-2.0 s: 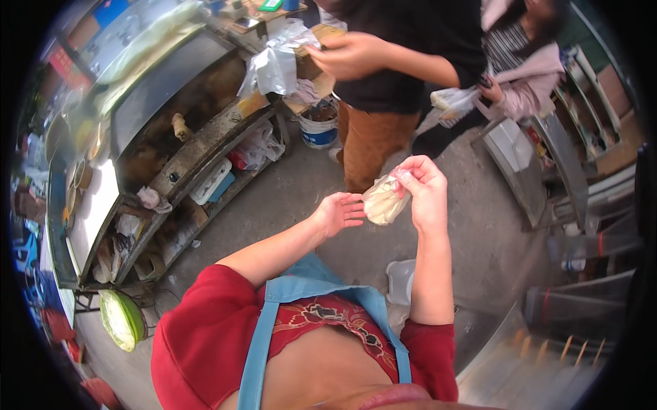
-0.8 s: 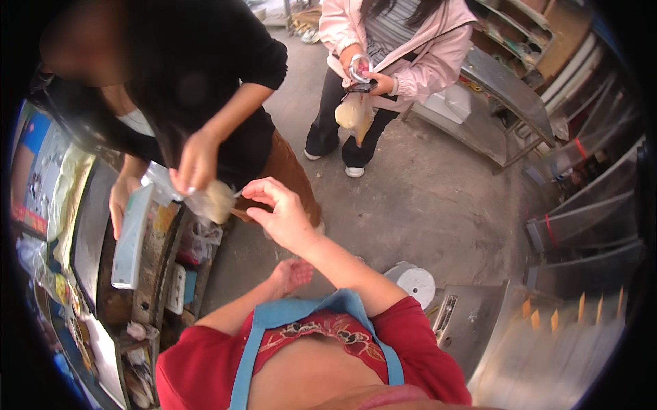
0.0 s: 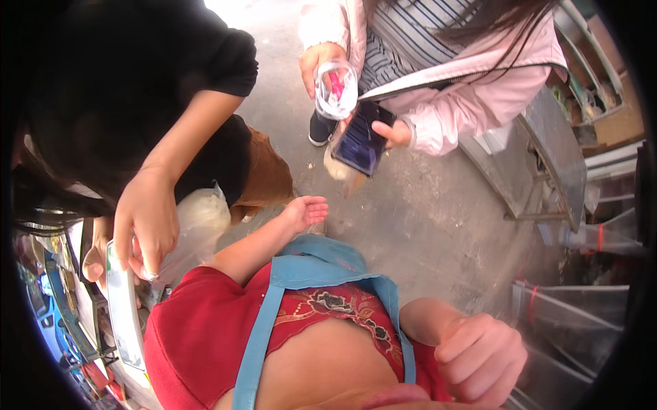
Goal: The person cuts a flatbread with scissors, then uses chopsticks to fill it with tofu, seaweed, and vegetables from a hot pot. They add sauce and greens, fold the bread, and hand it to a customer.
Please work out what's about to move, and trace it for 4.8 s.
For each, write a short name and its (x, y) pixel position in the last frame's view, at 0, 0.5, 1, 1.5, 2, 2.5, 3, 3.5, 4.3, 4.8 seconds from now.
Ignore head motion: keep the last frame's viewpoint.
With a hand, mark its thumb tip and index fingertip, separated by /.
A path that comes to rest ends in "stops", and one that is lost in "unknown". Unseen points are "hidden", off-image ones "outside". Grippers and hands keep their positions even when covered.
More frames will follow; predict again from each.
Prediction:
left hand: (314, 199)/(323, 202) (346, 171)/(353, 175) (326, 170)/(332, 175) (333, 217)/(337, 222) (330, 150)/(333, 154) (290, 83)/(292, 86) (274, 33)/(276, 35) outside outside outside
right hand: (466, 403)/(479, 389) (579, 210)/(578, 214) (600, 98)/(589, 99) outside/(526, 4) outside outside outside outside outside outside

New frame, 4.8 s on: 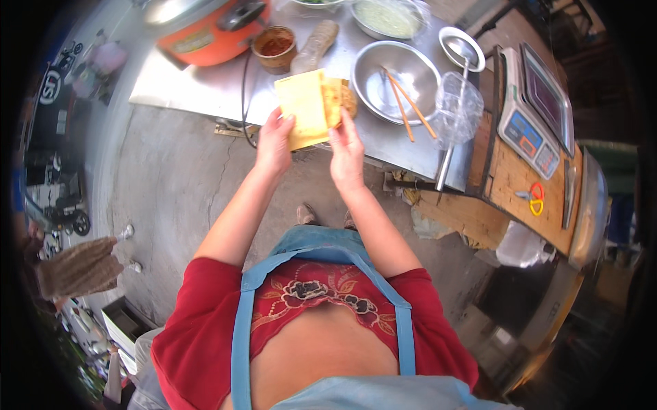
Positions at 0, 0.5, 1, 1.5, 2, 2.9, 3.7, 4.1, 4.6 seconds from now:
scissors with red and yellow handles: (532, 197) (532, 197) (521, 193) (480, 237) (474, 243) (468, 222) (465, 218) (456, 215) (452, 206)
flatbread in a yellow paper sleeve: (306, 107) (322, 122) (405, 123) (437, 130) (449, 130) (441, 123) (422, 125) (403, 128) (395, 137)
left hand: (293, 116)/(292, 104) (300, 128)/(312, 114) (387, 131)/(390, 117) (429, 140)/(427, 118) (438, 137)/(443, 119) (439, 139)/(437, 113) (419, 140)/(420, 108) (385, 126)/(392, 99) (381, 132)/(386, 106)
right hand: (331, 129)/(339, 111) (490, 179)/(497, 167) (531, 202)/(530, 190) (476, 277)/(472, 247) (495, 266)/(458, 263) (483, 246)/(453, 238) (487, 246)/(446, 232) (478, 245)/(443, 239) (477, 237)/(442, 240)

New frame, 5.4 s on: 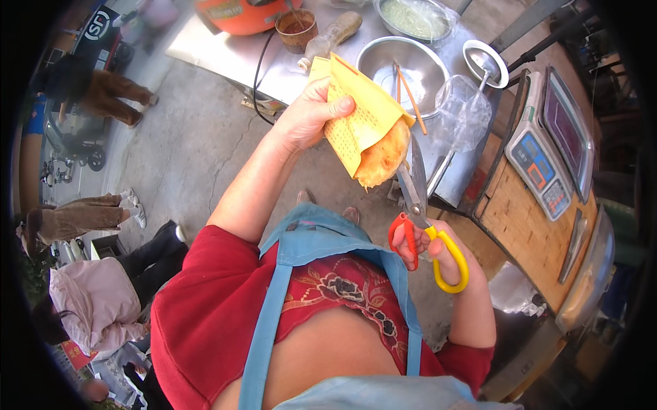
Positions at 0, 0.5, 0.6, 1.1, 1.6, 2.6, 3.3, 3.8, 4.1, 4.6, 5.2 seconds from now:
scissors with red and yellow handles: (418, 211) (416, 206) (420, 212) (388, 225) (387, 216) (400, 194) (363, 136) (384, 165) (393, 174) (375, 162) (352, 106)
flatbread in a yellow paper sleeve: (368, 123) (359, 111) (347, 100) (350, 99) (359, 125) (334, 127) (267, 91) (419, 74) (441, 79) (399, 78) (399, 78)
pair of wooden chopsticks: (408, 96) (408, 96) (408, 96) (408, 96) (408, 96) (408, 96) (408, 96) (408, 96) (411, 113) (387, 74) (387, 74)
left hand: (348, 100)/(364, 86) (336, 83)/(354, 72) (322, 74)/(344, 69) (325, 75)/(348, 68) (325, 96)/(354, 80) (306, 106)/(325, 95) (266, 74)/(275, 76) (418, 62)/(423, 65) (434, 70)/(437, 71) (366, 55)/(369, 47) (315, 88)/(321, 79)
right hand: (440, 246)/(400, 245) (423, 235)/(409, 244) (432, 244)/(408, 247) (402, 256)/(381, 254) (400, 252)/(365, 226) (409, 219)/(391, 224) (336, 143)/(358, 143) (359, 157)/(368, 165) (368, 165)/(376, 174) (350, 153)/(363, 159) (330, 101)/(350, 96)

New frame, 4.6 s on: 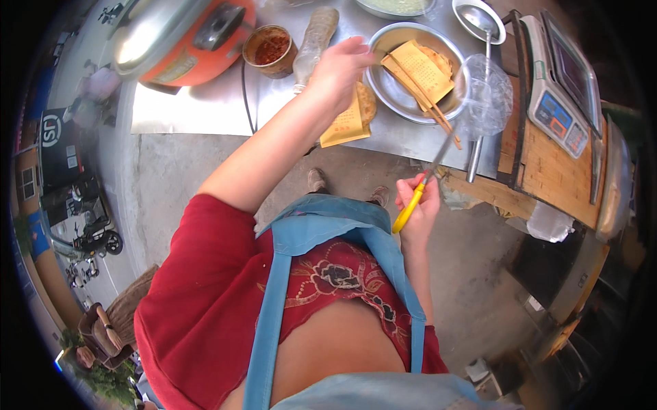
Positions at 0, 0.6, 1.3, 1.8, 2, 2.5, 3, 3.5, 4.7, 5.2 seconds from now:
scissors with red and yellow handles: (425, 181) (378, 127) (370, 191) (381, 190) (378, 194) (380, 183) (391, 189) (389, 204) (400, 197) (415, 171)
flatbread in a yellow paper sleeve: (349, 116) (329, 114) (330, 74) (328, 71) (326, 71) (346, 89) (344, 98) (340, 108) (337, 116) (369, 125)
left hand: (370, 61)/(365, 47) (324, 113)/(322, 99) (316, 64)/(338, 58) (317, 90)/(342, 57) (320, 91)/(339, 54) (341, 113)/(360, 71) (337, 119)/(357, 75) (326, 130)/(348, 89) (325, 133)/(343, 99) (328, 99)/(375, 105)
right hand: (399, 181)/(411, 180) (353, 130)/(370, 113) (376, 239)/(363, 229) (399, 227)/(365, 233) (398, 232)/(365, 237) (391, 221)/(364, 213) (394, 231)/(372, 220) (406, 248)/(377, 245) (394, 231)/(407, 247) (392, 163)/(412, 139)

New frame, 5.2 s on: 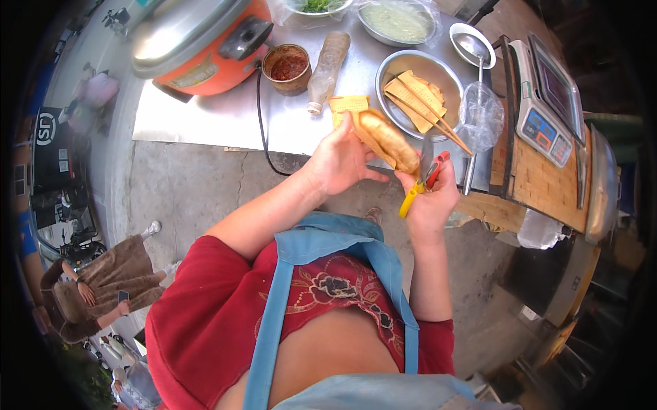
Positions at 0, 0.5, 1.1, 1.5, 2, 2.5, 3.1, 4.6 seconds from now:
scissors with red and yellow handles: (423, 181) (365, 195) (357, 179) (357, 172) (415, 144) (440, 161) (480, 150) (398, 159)
flatbread in a yellow paper sleeve: (385, 139) (366, 132) (355, 138) (356, 137) (389, 142) (441, 141) (444, 119) (432, 97)
flatbread in a yellow paper sleeve: (348, 109) (348, 109) (348, 109) (348, 109) (348, 109) (348, 109) (348, 109) (353, 131)
left hand: (350, 115)/(388, 123) (339, 110)/(369, 109) (339, 108)/(369, 118) (352, 113)/(364, 114) (366, 108)/(384, 111) (398, 109)/(407, 107) (397, 90)/(418, 92) (344, 124)/(348, 116)
right hand: (402, 175)/(420, 153) (383, 166)/(395, 150) (378, 179)/(376, 158) (372, 185)/(375, 153) (394, 161)/(407, 131) (442, 163)/(452, 149) (457, 153)/(475, 137) (379, 160)/(394, 140)

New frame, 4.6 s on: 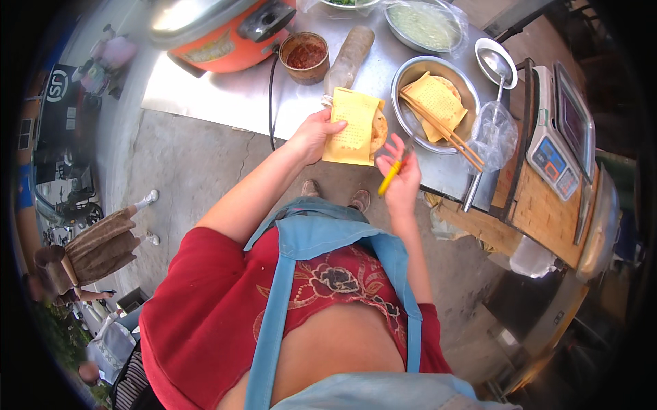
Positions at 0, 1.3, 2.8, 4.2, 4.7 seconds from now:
scissors with red and yellow handles: (398, 162) (395, 190) (402, 193) (406, 206) (382, 139)
flatbread in a yellow paper sleeve: (356, 127) (379, 99) (391, 115) (344, 124) (340, 109)
left hand: (348, 118)/(355, 111) (356, 94)/(377, 70) (358, 79)/(382, 77) (334, 106)/(345, 93) (315, 103)/(330, 86)
right hand: (379, 161)/(397, 142) (391, 212)/(376, 206) (378, 213)/(383, 201) (402, 225)/(403, 245) (391, 144)/(395, 128)

